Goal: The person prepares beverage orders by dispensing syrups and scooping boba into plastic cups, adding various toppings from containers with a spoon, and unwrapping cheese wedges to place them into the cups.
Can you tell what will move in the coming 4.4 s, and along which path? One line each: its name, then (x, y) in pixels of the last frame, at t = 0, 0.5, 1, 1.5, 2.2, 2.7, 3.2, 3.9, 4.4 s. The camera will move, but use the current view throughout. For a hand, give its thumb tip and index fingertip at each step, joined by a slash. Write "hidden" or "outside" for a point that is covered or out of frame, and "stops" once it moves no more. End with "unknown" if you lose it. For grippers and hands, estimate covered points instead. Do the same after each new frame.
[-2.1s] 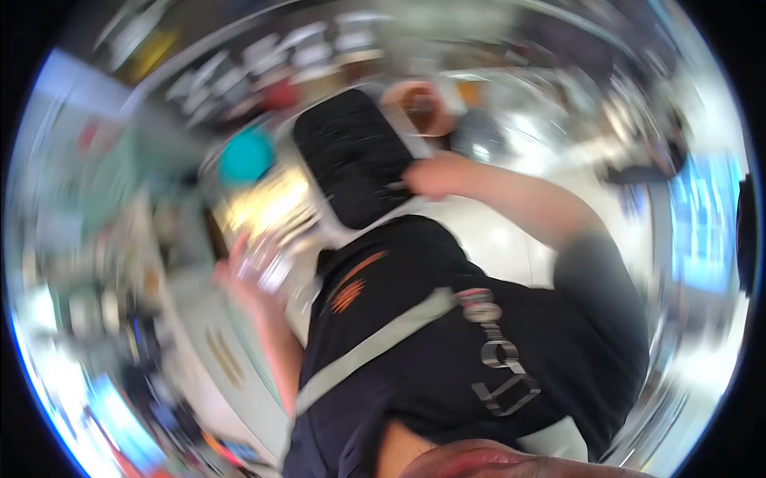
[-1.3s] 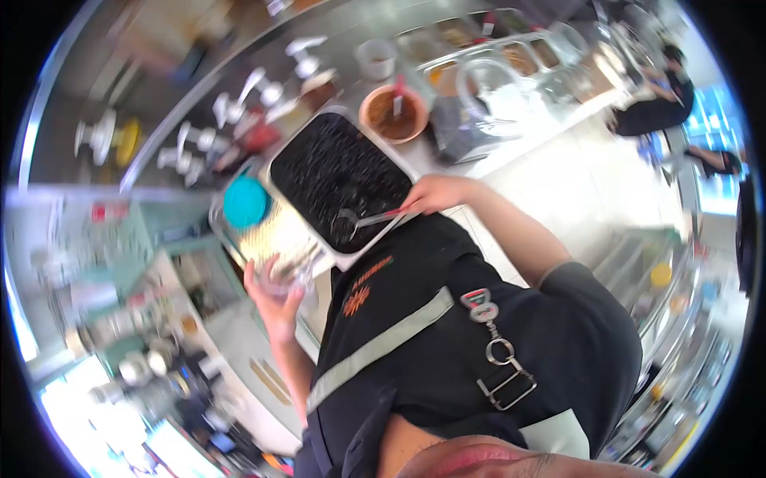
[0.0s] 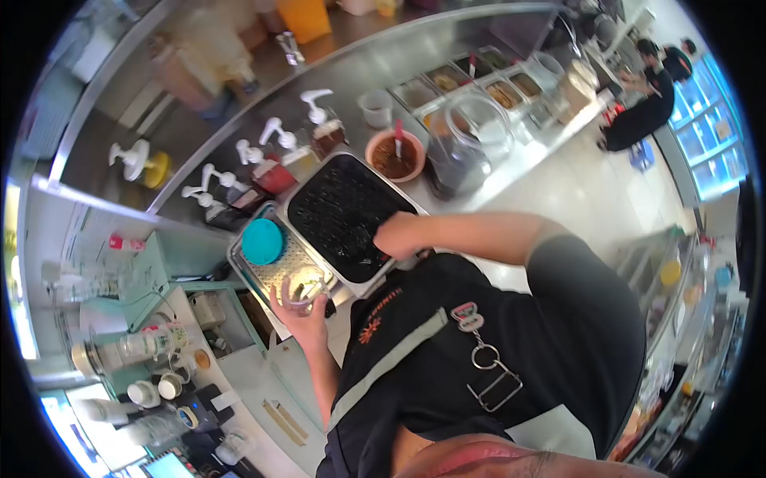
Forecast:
clear plastic cup with boba: (305, 293) (315, 277) (330, 246) (312, 250) (286, 252) (289, 304) (277, 345) (288, 336) (295, 335)
metal ladle with red handle: (376, 236) (390, 233) (362, 229) (342, 234) (374, 244) stops
brown syrup squeeze bottle: (191, 81) (191, 81) (191, 81) (191, 81) (191, 81) (191, 81) (151, 111) (245, 84) (267, 33)
left hand: (323, 296)/(274, 284) (345, 287)/(302, 264) (353, 256)/(298, 232) (305, 262)/(272, 220) (260, 271)/(242, 216) (283, 326)/(247, 283) (280, 373)/(237, 332) (289, 363)/(258, 307) (295, 362)/(261, 308)
right hand: (397, 253)/(396, 249) (438, 228)/(428, 228) (429, 219)/(414, 217) (413, 212)/(393, 206) (418, 236)/(410, 220) (286, 76)/(285, 58) (151, 134)/(173, 109) (272, 87)/(254, 42) (278, 38)/(259, 21)

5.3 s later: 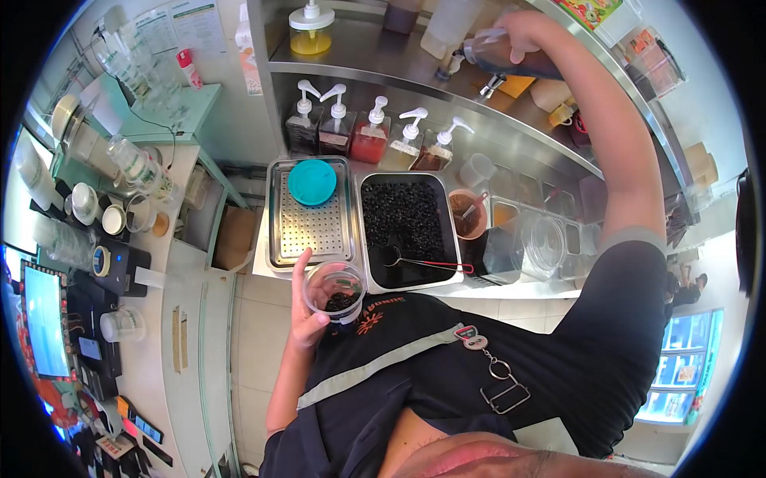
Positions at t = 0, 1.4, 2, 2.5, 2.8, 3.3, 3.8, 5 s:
clear plastic cup with boba: (336, 294) (332, 228) (363, 213) (430, 179) (454, 191) (428, 174) (403, 153) outside
brown syrup squeeze bottle: (512, 55) (408, 6) (389, 27) (389, 27) (389, 27) (389, 27) (389, 27) hidden
small clear measuring cup: (449, 65) (449, 65) (438, 69) (446, 140) (482, 129) (475, 127) hidden hidden
left hand: (328, 318)/(309, 248) (296, 242)/(272, 155) (349, 213)/(323, 154) (446, 197)/(395, 119) (469, 211)/(401, 116) (440, 208)/(373, 111) (422, 157)/(338, 109) outside
right hand: (521, 61)/(501, 34) (390, 29)/(442, 17) (451, 60)/(447, 61) (471, 182)/(470, 173) (515, 187)/(510, 166) (489, 180)/(478, 157) (467, 151)/(462, 147) (339, 424)/(323, 424)

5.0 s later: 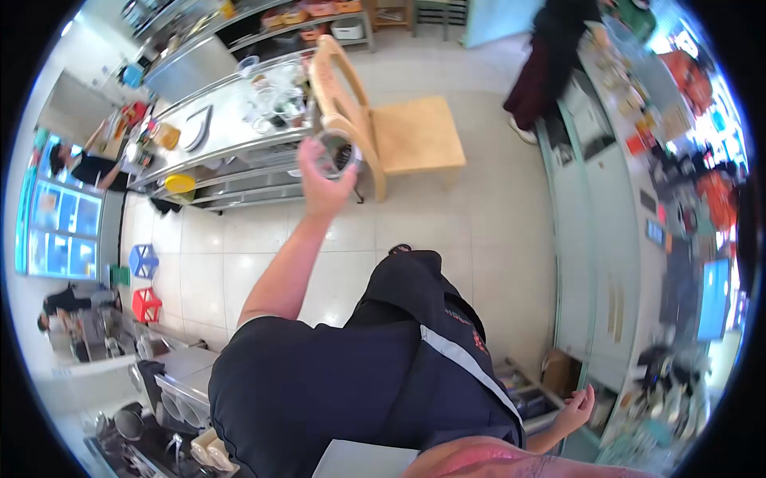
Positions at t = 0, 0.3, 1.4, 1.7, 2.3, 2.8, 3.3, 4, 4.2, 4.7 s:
clear plastic cup with boba: (335, 153) (221, 129) hidden hidden hidden hidden hidden hidden hidden hidden
pair of nested clear cups: (662, 322) (662, 322) (662, 322) (662, 322) (662, 322) (653, 296) (692, 351) (664, 409) (650, 432) (609, 460)
left hand: (353, 168)/(308, 138) (230, 126)/(191, 134) (604, 238)/(611, 218) (683, 285)/(692, 263) (677, 329)/(694, 317) (658, 289)/(660, 282) (705, 344)/(691, 356) (673, 410)/(651, 426) (661, 430)/(637, 447) (619, 465)/(607, 464)
right hand: (584, 394)/(591, 387) (567, 276)/(572, 266) unknown

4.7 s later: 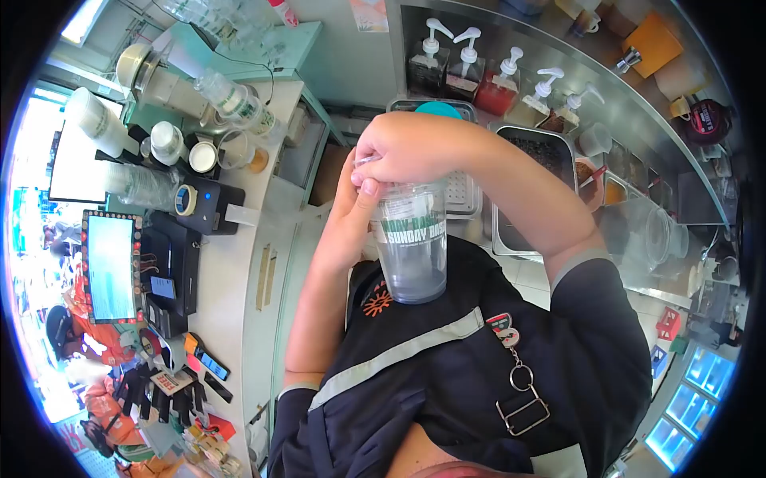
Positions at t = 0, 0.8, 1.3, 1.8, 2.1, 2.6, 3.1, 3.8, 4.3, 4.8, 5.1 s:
pair of nested clear cups: (410, 237) (275, 239) (198, 274) (189, 277) (190, 269) stops
stack of clear printed cups: (231, 100) (231, 100) (223, 91) (226, 93) (235, 97) (366, 140) (445, 169) (438, 161) (438, 163) (435, 162) (431, 167)
clear plastic cup with order label: hidden hidden hidden hidden hidden hidden hidden (567, 115) (563, 138) (538, 133) (490, 124)
left hand: (365, 173)/(374, 149) (259, 208)/(267, 187) (203, 279)/(204, 277) (208, 287)/(200, 287) (236, 288)/(230, 289) (320, 170)/(334, 168) (421, 213)/(415, 150) (446, 206)/(417, 139) (439, 180)/(407, 88) (412, 176)/(384, 91) (410, 169)/(381, 98)
right hand: (360, 178)/(379, 178) (282, 180)/(281, 188) (218, 122)/(231, 82) (222, 124)/(230, 88) (227, 120)/(237, 86) (311, 158)/(332, 131) (416, 192)/(458, 155) (549, 197)/(632, 116) (597, 235)/(618, 132) (568, 198)/(595, 125) (482, 161)/(536, 93)

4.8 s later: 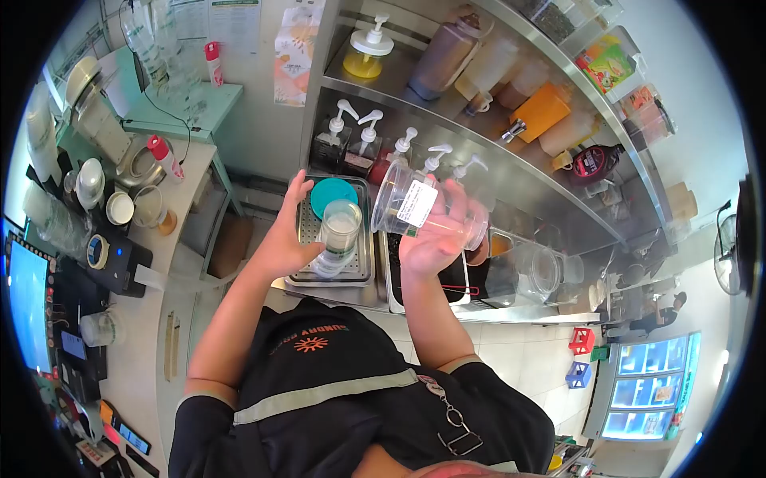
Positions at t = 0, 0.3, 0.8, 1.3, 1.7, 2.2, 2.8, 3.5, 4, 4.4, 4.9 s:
stack of clear printed cups: (339, 234) (335, 238) (297, 300) (338, 294) (344, 295) (299, 272) (296, 220) (319, 224) stops
floral paper cup with nested clear cups: hidden hidden (327, 262) (359, 220) (381, 211) (488, 210) (529, 253) (388, 316) (363, 329) (389, 320) (401, 323)
clear plastic cup with order label: (427, 207) (389, 202) hidden hidden hidden hidden hidden hidden hidden hidden hidden
clear plastic cup with order label: hidden hidden hidden hidden hidden hidden hidden (408, 297) (431, 289) (451, 278) (462, 279)
left hand: (320, 246)/(301, 170) (318, 240)/(297, 176) (299, 268)/(313, 278) (323, 274)/(340, 222) (336, 269)/(355, 231) (336, 284)/(340, 232) (336, 230)/(355, 223) (418, 284)/(419, 279) (403, 310)/(399, 304) (417, 279)/(414, 292) (433, 286)/(422, 292)
right hand: (452, 252)/(473, 195) (383, 232)/(427, 175) (338, 256)/(338, 225) (397, 205)/(391, 172) (421, 185)/(422, 152) (499, 202)/(510, 169) (533, 247)/(545, 217) (419, 326)/(406, 313) (456, 286)/(451, 279) (467, 272)/(462, 249) (475, 273)/(473, 268)

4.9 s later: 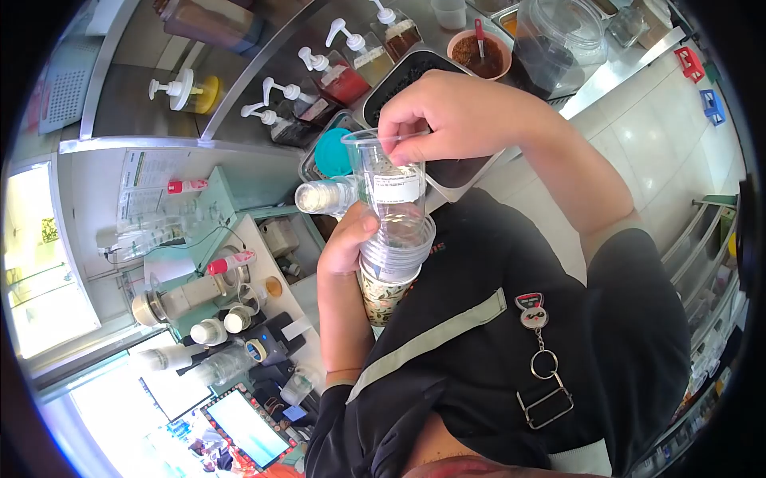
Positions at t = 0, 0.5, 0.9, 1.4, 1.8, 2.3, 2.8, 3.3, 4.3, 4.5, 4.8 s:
floral paper cup with nested clear cups: (390, 269) (412, 257) (400, 246) (356, 172) (333, 197) (278, 214) (278, 214) (352, 216) (357, 178) stops
clear plastic cup with order label: (391, 183) (412, 163) (339, 152) (181, 231) (189, 218) (269, 166) (276, 137) (284, 144) (277, 135) stops
left hand: (371, 220)/(411, 201) (392, 205)/(422, 185) (340, 203)/(360, 165) (184, 259)/(193, 211) (190, 240)/(197, 206) (277, 182)/(268, 167) (289, 149)/(276, 140) (291, 161)/(288, 142) (284, 150)/(280, 137) (275, 149)/(278, 135) (279, 144)/(279, 132)
right hand: (401, 159)/(402, 149) (420, 135)/(415, 130) (399, 114)/(369, 64) (442, 184)/(400, 131) (376, 185)/(354, 173) (245, 117)/(224, 125) (257, 116)/(235, 108) (392, 211)/(362, 196) (267, 122)/(248, 121) (262, 114)/(241, 114) (261, 117)/(259, 114)

